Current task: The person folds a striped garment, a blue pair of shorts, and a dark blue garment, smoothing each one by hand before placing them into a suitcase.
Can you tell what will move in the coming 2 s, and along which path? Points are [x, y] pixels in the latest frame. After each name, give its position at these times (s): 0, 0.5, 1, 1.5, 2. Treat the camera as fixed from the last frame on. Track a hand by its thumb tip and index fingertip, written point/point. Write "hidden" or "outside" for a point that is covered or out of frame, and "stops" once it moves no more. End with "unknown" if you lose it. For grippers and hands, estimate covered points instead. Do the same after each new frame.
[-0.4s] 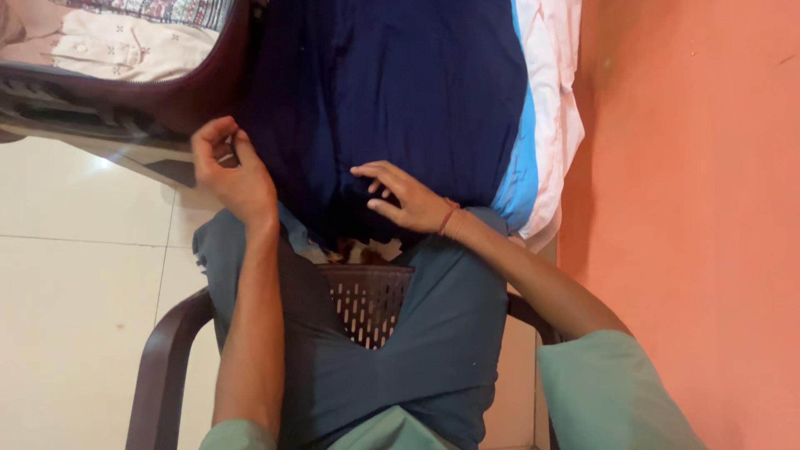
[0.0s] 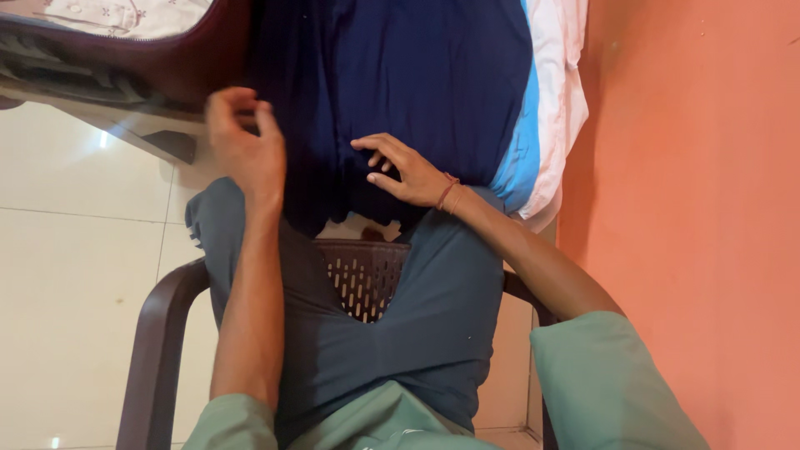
left hand: [264, 112]/[252, 102] [258, 110]/[251, 115] [210, 108]/[220, 111] [210, 110]/[206, 104] [307, 89]/[298, 83]
right hand: [372, 179]/[353, 146] [374, 182]/[355, 148] [378, 182]/[360, 148] [400, 153]/[388, 139] [526, 15]/[530, 10]

